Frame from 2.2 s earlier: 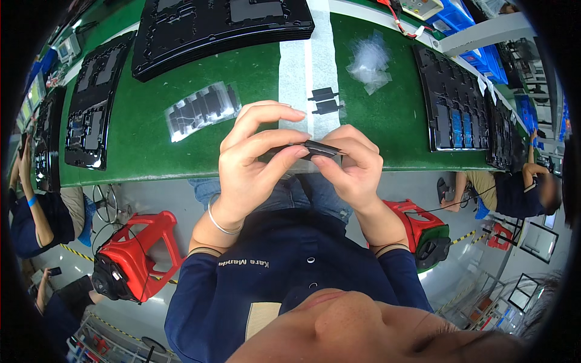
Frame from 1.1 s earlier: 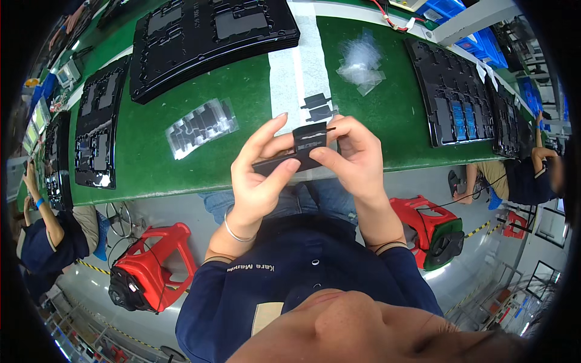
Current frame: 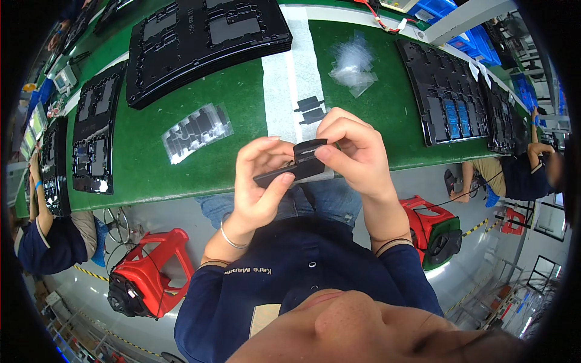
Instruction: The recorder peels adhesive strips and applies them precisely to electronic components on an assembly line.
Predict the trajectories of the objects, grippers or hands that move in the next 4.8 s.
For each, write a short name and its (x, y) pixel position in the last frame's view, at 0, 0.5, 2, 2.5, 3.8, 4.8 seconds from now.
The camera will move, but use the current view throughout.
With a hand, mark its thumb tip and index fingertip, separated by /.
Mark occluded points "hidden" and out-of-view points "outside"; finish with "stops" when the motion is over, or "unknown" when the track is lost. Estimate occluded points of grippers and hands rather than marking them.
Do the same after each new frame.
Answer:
black L-shaped battery: (295, 168) (285, 167) (284, 161) (282, 160) (163, 53) (156, 63)
black adhesive strip on clear backing: (308, 103) (308, 103) (308, 103) (308, 103) (295, 129) (276, 95)
black adhesive strip: (313, 115) (313, 115) (313, 115) (313, 115) hidden (289, 89)
left hand: (288, 178)/(267, 136) (266, 169)/(277, 155) (255, 157)/(269, 147) (257, 160)/(272, 147) (160, 68)/(155, 60) (229, 86)/(234, 52)
right hand: (313, 157)/(316, 144) (305, 161)/(306, 138) (331, 112)/(313, 134) (307, 131)/(309, 139) (305, 189)/(292, 152) (313, 101)/(299, 100)

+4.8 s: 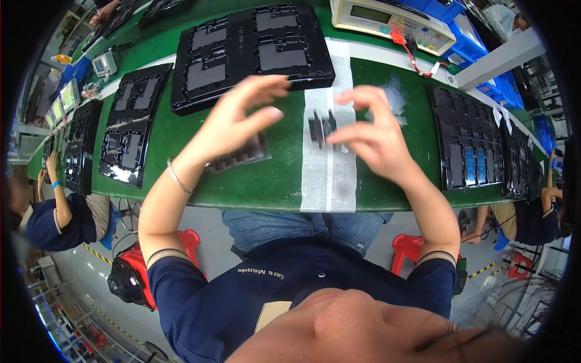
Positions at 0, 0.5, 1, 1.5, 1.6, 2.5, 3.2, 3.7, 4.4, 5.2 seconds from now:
black L-shaped battery: (276, 21) (276, 21) (276, 21) (276, 21) (269, 22) (313, 135) (327, 161) (332, 162) (361, 143) (362, 174)
black adhesive strip on clear backing: (315, 129) (311, 144) (312, 151) stops
black adhesive strip: (329, 127) (322, 143) (325, 151) (322, 146) (322, 146) hidden hidden hidden (327, 148) (328, 160)
clear release film: hidden (325, 141) (366, 106) (374, 101) hidden hidden hidden hidden hidden hidden
left hand: (274, 113)/(282, 82) (316, 144)/(318, 137) (316, 152)/(320, 140) (266, 24)/(267, 19) (254, 14)/(254, 13) (295, 116)/(300, 102) (319, 161)/(306, 179) (321, 164)/(316, 181) (310, 172)/(318, 150) (297, 188)/(312, 167)
right hand: (348, 140)/(336, 139) (326, 143)/(331, 137) (369, 116)/(371, 116) (368, 103)/(379, 91) (365, 105)/(375, 94) (324, 135)/(323, 121) (321, 130)/(320, 137) (358, 133)/(312, 109) (371, 151)/(375, 137) (368, 201)/(352, 160)

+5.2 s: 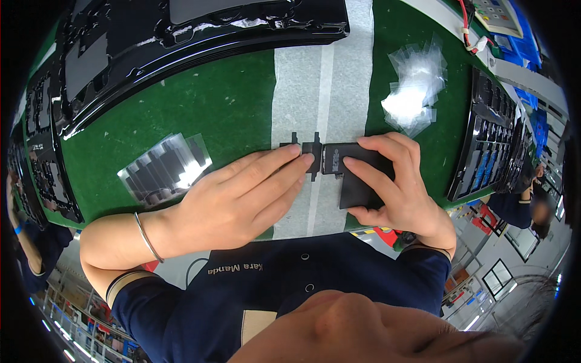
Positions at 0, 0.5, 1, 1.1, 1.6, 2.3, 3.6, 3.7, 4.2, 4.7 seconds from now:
black L-shaped battery: (358, 172) (350, 176) (349, 177) (348, 177) (350, 178) (357, 172) (304, 230) (307, 231) (332, 226) (310, 230)
black adhesive strip on clear backing: (290, 145) (290, 145) (290, 145) (290, 145) (290, 145) (303, 148) (374, 206) stops
black adhesive strip: (312, 156) (311, 160) (312, 160) (312, 160) (316, 153) (321, 144) (325, 203) (334, 205) (337, 217) (342, 200)
right hand: (360, 206)/(350, 163) (352, 210)/(343, 165) (350, 210)/(344, 165) (349, 210)/(343, 166) (350, 210)/(345, 166) (354, 205)/(348, 158) (323, 228)/(331, 214) (321, 229)/(330, 216) (320, 224)/(335, 224) (325, 227)/(336, 215)

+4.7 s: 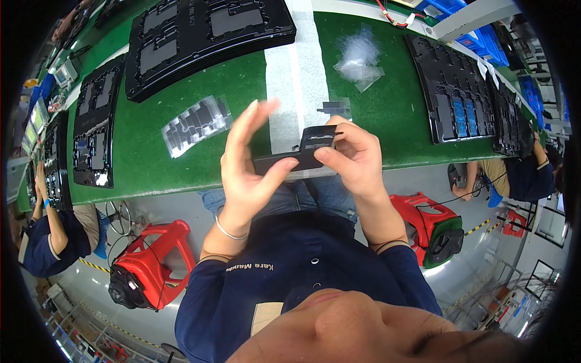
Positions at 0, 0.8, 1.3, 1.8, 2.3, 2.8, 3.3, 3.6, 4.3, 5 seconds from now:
black L-shaped battery: (298, 158) (291, 165) (288, 157) (290, 163) (286, 164) (286, 164) (285, 157) (291, 158) outside outside
black adhesive strip on clear backing: (333, 108) (333, 108) (333, 108) (333, 108) (333, 108) (333, 108) (331, 112) (330, 114) (329, 118) (293, 95)
black adhesive strip: (320, 132) (307, 131) (299, 131) (312, 140) hidden hidden hidden hidden hidden hidden
left hand: (298, 159)/(272, 109) (290, 172)/(275, 135) (274, 159)/(259, 112) (270, 159)/(283, 148) (263, 159)/(277, 147) (269, 163)/(280, 150) (257, 149)/(273, 140) (272, 150)/(280, 137) outside (294, 88)/(300, 61)
right hand: (309, 153)/(317, 145) (300, 162)/(316, 136) (312, 140)/(313, 133) (305, 152)/(306, 134) (309, 172)/(311, 135) (307, 143)/(310, 140) (317, 121)/(311, 131) (300, 135)/(305, 138) (313, 181)/(314, 137) (306, 131)/(301, 119)

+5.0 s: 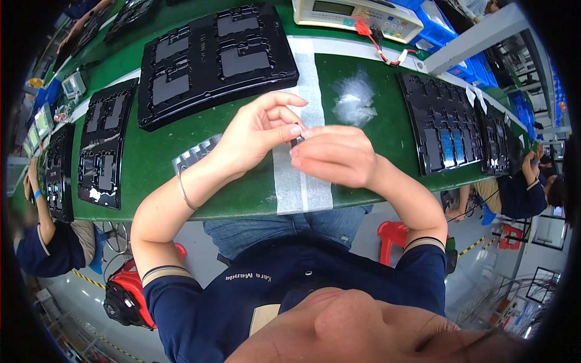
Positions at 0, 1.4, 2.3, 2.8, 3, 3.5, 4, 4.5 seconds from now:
black L-shaped battery: (171, 48) (171, 48) (171, 48) (170, 45) (172, 43) (156, 35) (280, 137) (292, 163)
left hand: (298, 134)/(304, 107) (197, 44)/(201, 38) (157, 44)/(138, 49) (166, 58)/(149, 52) (165, 47)/(152, 38) (162, 41)/(154, 35) (270, 132)/(272, 120) (283, 159)/(282, 176)
right hand: (308, 171)/(304, 162) (384, 247)/(385, 237) (323, 102)/(308, 101) (320, 109)/(304, 108) (318, 108)/(301, 108) (315, 116)/(302, 114) (295, 136)/(299, 128) (296, 132)/(293, 140)

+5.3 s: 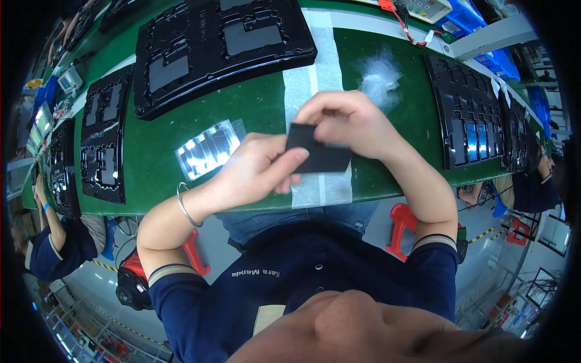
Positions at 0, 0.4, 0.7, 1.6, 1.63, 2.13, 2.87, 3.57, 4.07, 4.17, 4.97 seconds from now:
black L-shaped battery: (315, 153) (311, 148) (312, 145) (357, 158) (358, 158) (354, 162) (352, 164) (352, 165) (352, 165) (352, 165) (352, 155)
left hand: (301, 151)/(295, 168) (300, 148)/(308, 162) (298, 143)/(304, 160) (289, 184)/(304, 151) (289, 183)/(304, 151) (290, 178)/(303, 159) (290, 176)/(305, 160) unknown
right hand: (312, 129)/(301, 122) (322, 148)/(297, 104) (333, 141)/(315, 109) (361, 191)/(347, 141) (362, 191)/(347, 141) (360, 191)/(341, 150) stops

